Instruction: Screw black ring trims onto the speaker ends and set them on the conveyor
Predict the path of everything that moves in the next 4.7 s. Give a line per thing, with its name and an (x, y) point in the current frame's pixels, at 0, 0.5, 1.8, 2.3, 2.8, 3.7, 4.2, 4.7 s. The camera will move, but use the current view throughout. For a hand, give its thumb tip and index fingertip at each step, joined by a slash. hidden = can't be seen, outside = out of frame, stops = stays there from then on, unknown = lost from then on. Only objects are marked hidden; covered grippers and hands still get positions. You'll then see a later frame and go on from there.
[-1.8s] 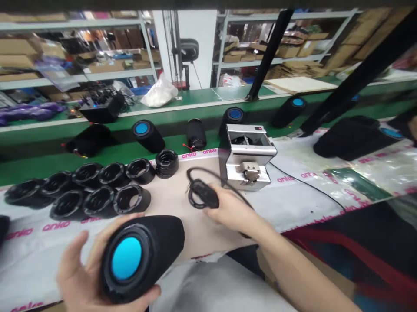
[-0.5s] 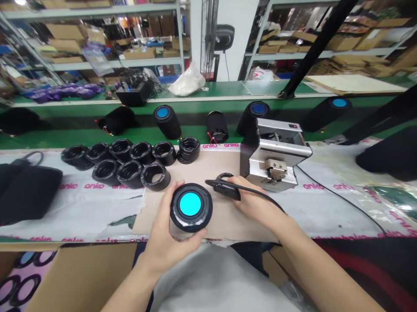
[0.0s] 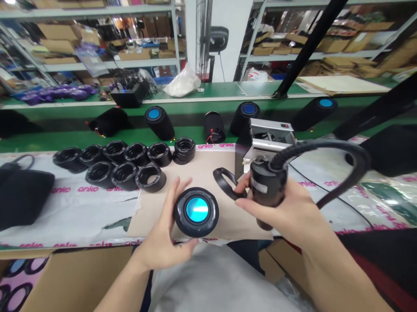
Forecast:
black cylindrical speaker with blue end: (196, 212) (216, 179) (217, 195) (222, 197) (220, 197) stops
black corded electric screwdriver: (267, 186) (226, 203) (284, 198) (254, 194) (251, 193) (240, 178) outside (378, 190)
black ring trim: (227, 183) (220, 178) (237, 194) (223, 196) (221, 196) (221, 189) (222, 193) (221, 193)
left hand: (202, 236)/(178, 180) (235, 220)/(196, 169) (207, 207)/(199, 171) (210, 212)/(202, 173) (209, 212)/(206, 176) (234, 214)/(215, 165) (234, 214)/(218, 169) (226, 214)/(225, 172)
right hand: (237, 196)/(241, 181) (235, 212)/(221, 195) (242, 216)/(248, 176) (229, 216)/(231, 171) (231, 213)/(228, 180) (234, 209)/(223, 176) unknown

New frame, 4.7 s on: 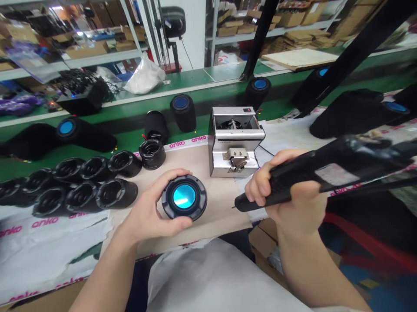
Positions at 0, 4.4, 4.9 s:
black cylindrical speaker with blue end: (184, 198) (201, 203) (204, 189)
black ring trim: (184, 198) (201, 204) (204, 189)
left hand: (192, 220)/(186, 173) (211, 208)/(204, 196) (210, 213)/(202, 164)

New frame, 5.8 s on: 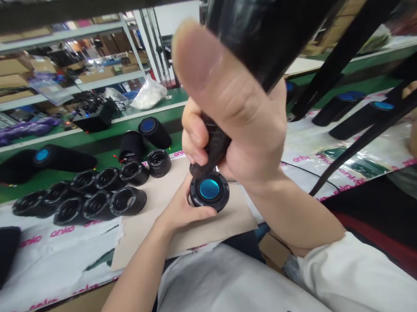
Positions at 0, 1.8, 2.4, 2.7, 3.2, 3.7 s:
black cylindrical speaker with blue end: (209, 192) (87, 144) (73, 158) stops
black cylindrical speaker with blue end: (64, 160) (64, 160) (47, 166) (63, 190) (102, 253) (142, 234)
black corded electric screwdriver: hidden hidden hidden (256, 190) (150, 163) (149, 165)
black ring trim: (158, 158) (158, 158) (158, 158) (158, 158) (145, 164) (133, 171)
left hand: (219, 213)/(210, 174) (92, 128)/(85, 130) (27, 142)/(5, 138) unknown

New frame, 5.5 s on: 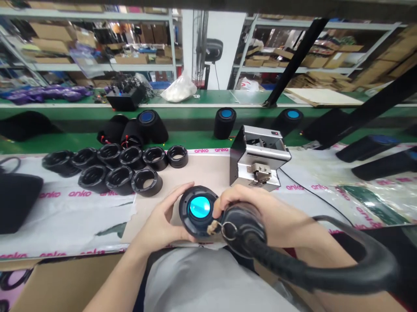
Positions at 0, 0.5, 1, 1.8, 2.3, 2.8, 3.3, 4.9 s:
black cylindrical speaker with blue end: (199, 211) (207, 207) (207, 205) (209, 206) (206, 206) (204, 208) (203, 207) (230, 196)
black corded electric screwdriver: (243, 229) (245, 206) (260, 200) (240, 199) (230, 194) (321, 177) outside hidden
black ring trim: (200, 212) (209, 207) (213, 201) (209, 205) (206, 204) (205, 206) (211, 204) (234, 195)
left hand: (199, 240)/(191, 184) (212, 240)/(195, 180) (212, 241)/(193, 178) (212, 245)/(195, 178) (210, 245)/(198, 182) (221, 227)/(204, 182) (229, 224)/(216, 181) (251, 215)/(240, 175)
right hand: (228, 234)/(220, 215) (218, 236)/(220, 183) (223, 225)/(230, 193) (215, 225)/(211, 186) (216, 219)/(220, 194) (310, 161)/(294, 157) outside/(367, 131) unknown

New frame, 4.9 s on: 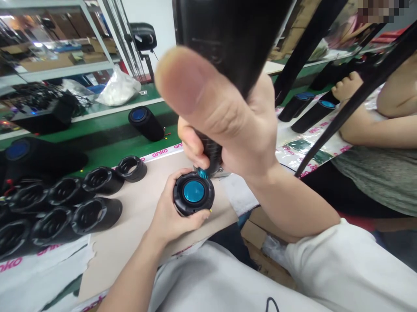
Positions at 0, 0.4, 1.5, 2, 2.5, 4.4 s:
black cylindrical speaker with blue end: (194, 193) (193, 193) (189, 189) (191, 206) (192, 190) (193, 192)
black corded electric screwdriver: hidden (293, 66) hidden hidden (278, 60) hidden
black ring trim: (194, 192) (193, 193) (188, 189) (191, 205) (192, 190) (193, 191)
left hand: (209, 209)/(190, 171) (208, 208)/(189, 171) (210, 204)/(191, 171) (209, 201)/(197, 186) (208, 207)/(188, 170) (209, 209)/(192, 180)

